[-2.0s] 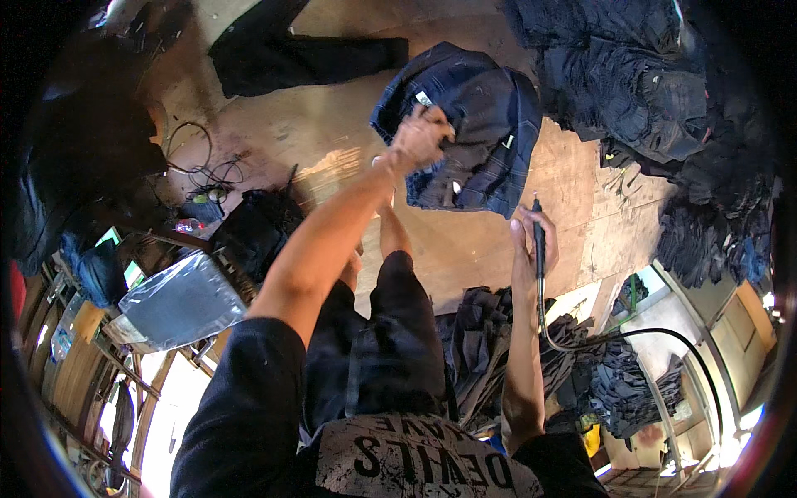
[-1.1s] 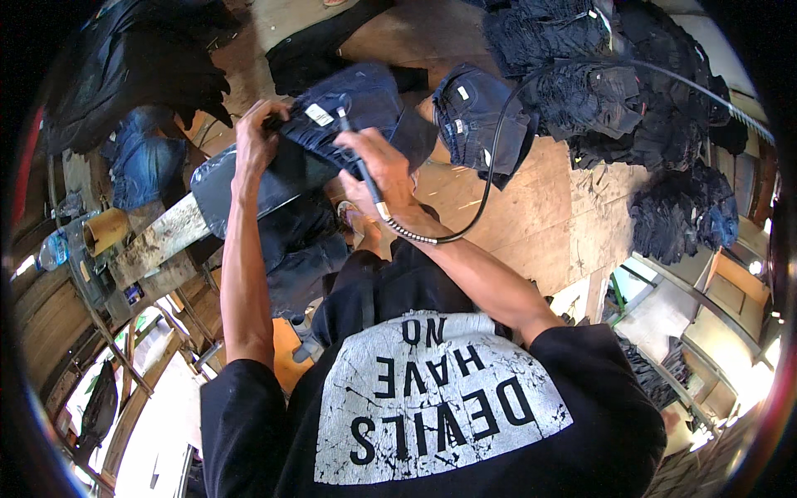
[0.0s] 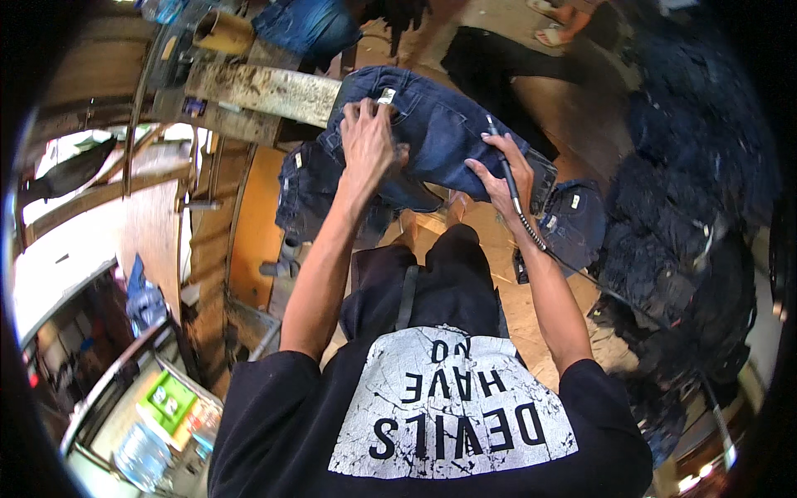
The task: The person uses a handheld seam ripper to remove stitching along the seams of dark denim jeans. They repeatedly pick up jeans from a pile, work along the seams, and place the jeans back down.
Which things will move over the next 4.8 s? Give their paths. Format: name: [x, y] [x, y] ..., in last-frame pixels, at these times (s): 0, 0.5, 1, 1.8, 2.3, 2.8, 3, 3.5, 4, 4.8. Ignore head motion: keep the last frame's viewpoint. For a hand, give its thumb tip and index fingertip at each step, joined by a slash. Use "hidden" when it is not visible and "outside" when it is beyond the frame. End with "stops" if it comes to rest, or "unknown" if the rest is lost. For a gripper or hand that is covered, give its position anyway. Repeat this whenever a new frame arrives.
black corded seam ripper tool: [506, 168] [475, 153] [437, 152] [439, 150] [440, 148] [442, 146] [443, 145] [447, 141] [450, 136] [455, 134]
left hand: [402, 150]/[388, 113] [407, 140]/[381, 96] [404, 137]/[375, 101] [404, 135]/[369, 101] [403, 137]/[368, 103] [402, 137]/[368, 103] [401, 138]/[367, 103] [399, 138]/[370, 100] [401, 137]/[374, 99] [399, 143]/[379, 104]
right hand: [468, 163]/[484, 141] [455, 140]/[456, 122] [423, 146]/[416, 130] [424, 147]/[420, 128] [429, 144]/[424, 126] [430, 141]/[425, 123] [432, 140]/[427, 122] [435, 136]/[431, 117] [434, 131]/[435, 114] [440, 129]/[440, 113]

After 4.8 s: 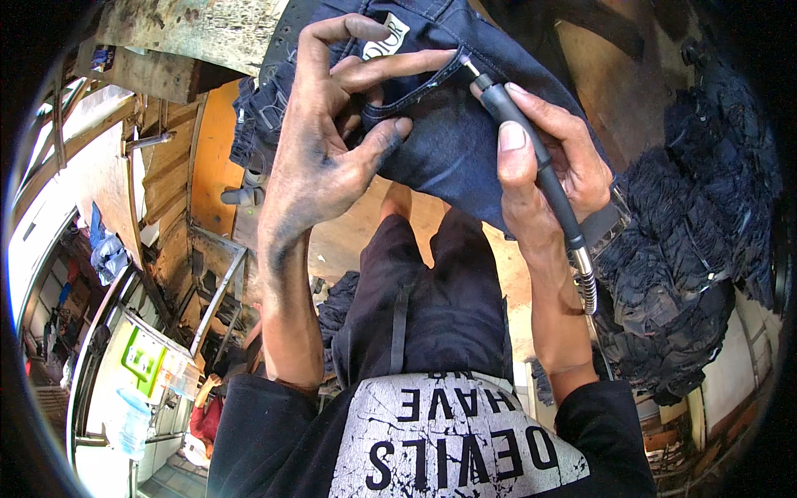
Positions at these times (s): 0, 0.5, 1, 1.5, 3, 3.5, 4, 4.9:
black corded seam ripper tool: [533, 149] [532, 156] [573, 203] [582, 206] [538, 202] [546, 186] [529, 211] [514, 232]
dark denim shorts with white label: [463, 118] [457, 113] [419, 89] [341, 66] [421, 108] [426, 104] [427, 99] [413, 117]
left hand: [408, 124]/[378, 38] [408, 121]/[383, 38] [365, 24]/outside [517, 77]/[517, 43] [534, 42]/[527, 17] [534, 45]/[528, 20] [530, 42]/[525, 16] [428, 188]/[422, 181]
right hand: [504, 126]/[513, 92] [503, 131]/[510, 98] [550, 179]/[559, 141] [564, 182]/[567, 153] [511, 182]/[507, 157] [524, 168]/[522, 144] [511, 188]/[505, 166] [500, 214]/[490, 191]

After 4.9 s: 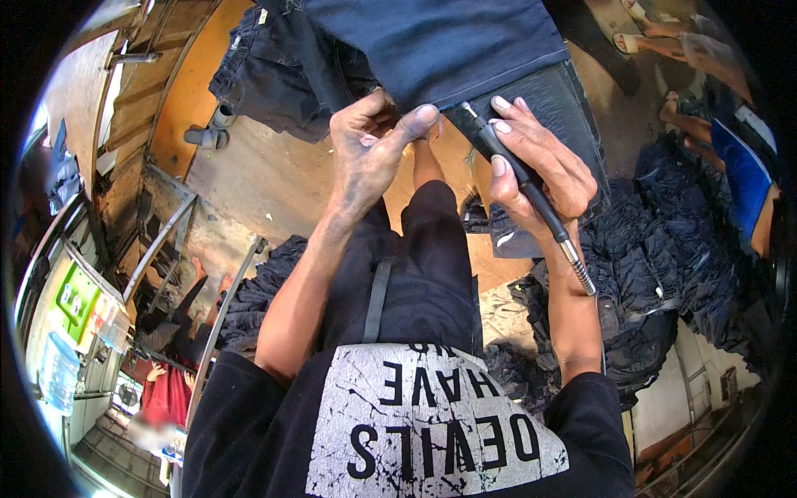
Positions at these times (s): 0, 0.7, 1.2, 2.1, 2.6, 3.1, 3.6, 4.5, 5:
black corded seam ripper tool: [514, 169] [518, 164] [529, 160] [549, 146] [553, 142] [559, 139] [620, 182] [627, 227] [650, 207]
dark denim shorts with white label: [436, 47] [440, 51] [440, 52] [440, 46] [439, 44] [441, 46] outside [520, 145] [548, 186]
left hand: [431, 115]/[423, 112] [428, 112]/[421, 106] [428, 114]/[422, 101] [427, 113]/[417, 102] [426, 112]/[416, 103] [427, 112]/[416, 99] [408, 60]/[390, 44] [412, 117]/[400, 73] [540, 138]/[495, 108]
right hand: [502, 151]/[499, 124] [505, 146]/[503, 119] [513, 141]/[518, 115] [539, 131]/[546, 104] [540, 126]/[546, 99] [545, 119]/[555, 94] [618, 107]/[614, 85] [614, 199]/[626, 190] [637, 166]/[655, 159]

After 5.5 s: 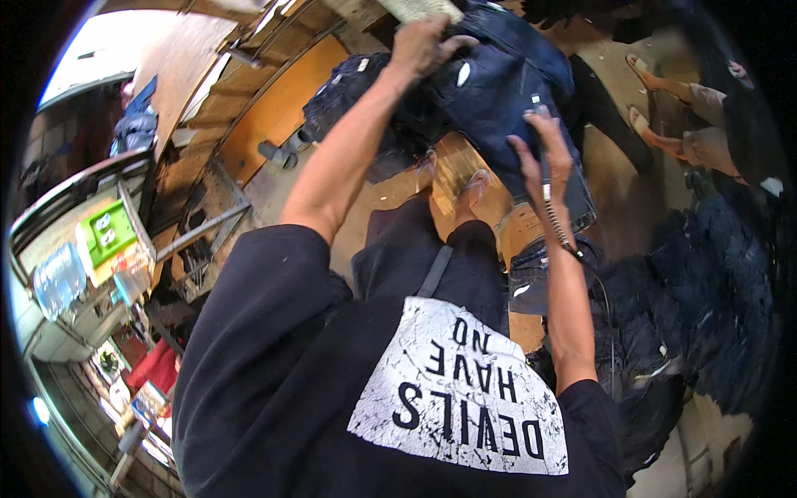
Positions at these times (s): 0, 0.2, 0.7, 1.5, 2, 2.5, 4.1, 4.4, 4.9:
black corded seam ripper tool: [544, 156] [550, 158] [503, 124] [493, 128] [496, 125] [500, 122] [542, 140] [537, 163] [533, 162]
dark denim shorts with white label: [498, 87] [497, 97] [500, 90] [496, 91] [495, 89] [495, 86] [479, 93] [470, 68] [474, 86]
left hand: [474, 49]/[450, 34] [478, 49]/[445, 26] [472, 108]/[451, 71] [463, 111]/[437, 71] [463, 111]/[435, 70] [464, 111]/[434, 73] [447, 82]/[420, 42] [462, 75]/[398, 57] [490, 136]/[473, 119]
right hand: [517, 135]/[532, 116] [519, 138]/[540, 124] [490, 111]/[494, 96] [480, 120]/[480, 102] [485, 118]/[484, 98] [488, 115]/[489, 94] [532, 126]/[542, 114] [528, 145]/[536, 132] [519, 148]/[524, 134]

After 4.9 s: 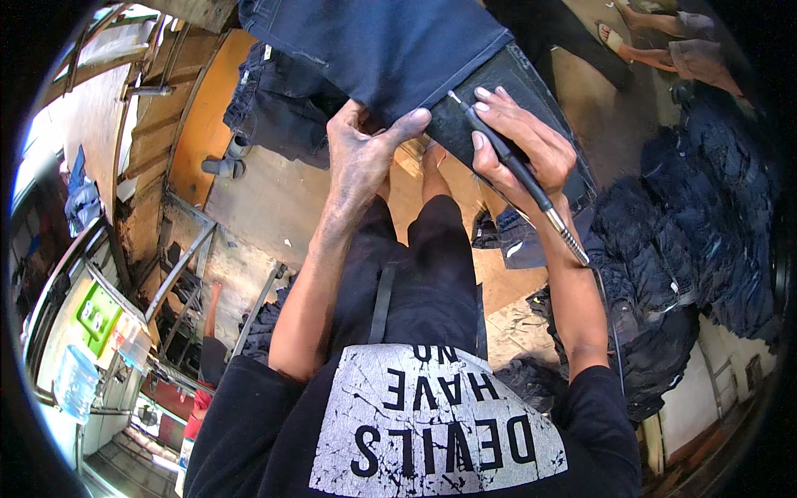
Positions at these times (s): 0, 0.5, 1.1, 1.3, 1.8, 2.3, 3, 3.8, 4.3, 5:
black corded seam ripper tool: [503, 149] [481, 161] [484, 155] [489, 152] [496, 147] [493, 146] [488, 147] [501, 135] [512, 127] [528, 122]
dark denim shorts with white label: [386, 50] [399, 71] [400, 72] [400, 70] [398, 67] [398, 60] [405, 66] [404, 66] [394, 60] [391, 57]
left hand: [430, 117]/[402, 93] [424, 122]/[401, 102] [421, 122]/[398, 96] [420, 121]/[398, 95] [418, 117]/[400, 107] [404, 117]/[396, 105] stops
right hand: [478, 129]/[482, 109] [458, 146]/[454, 126] [463, 139]/[460, 115] [465, 138]/[463, 113] [480, 131]/[474, 103] [473, 132]/[470, 107] [466, 136]/[463, 109] [487, 120]/[484, 92] [494, 113]/[496, 88] [513, 104]/[520, 81]

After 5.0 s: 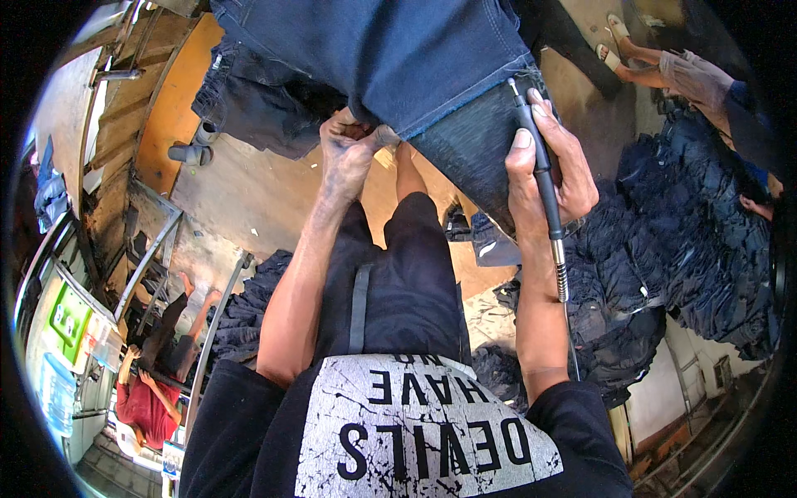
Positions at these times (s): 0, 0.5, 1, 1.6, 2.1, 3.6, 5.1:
black corded seam ripper tool: [537, 153] [534, 152] [560, 129] [577, 186] [553, 325] [505, 314] [419, 135]
dark denim shorts with white label: [386, 56] [383, 40] [350, 4] [523, 188] [547, 281] hidden [238, 204]
dark denim shorts with white label: [494, 240] [494, 240] [494, 240] [494, 240] hidden [524, 222] [511, 118]
left hand: [395, 130]/[389, 111] [395, 122]/[391, 106] outside outside/[416, 8] [530, 299]/[524, 281] [512, 206]/[540, 210] outside
right hand: [522, 131]/[534, 106] [518, 124]/[529, 102] [528, 76]/[564, 64] [575, 181]/[595, 171] [566, 307]/[574, 305] [512, 299]/[512, 294] [341, 100]/[408, 40]

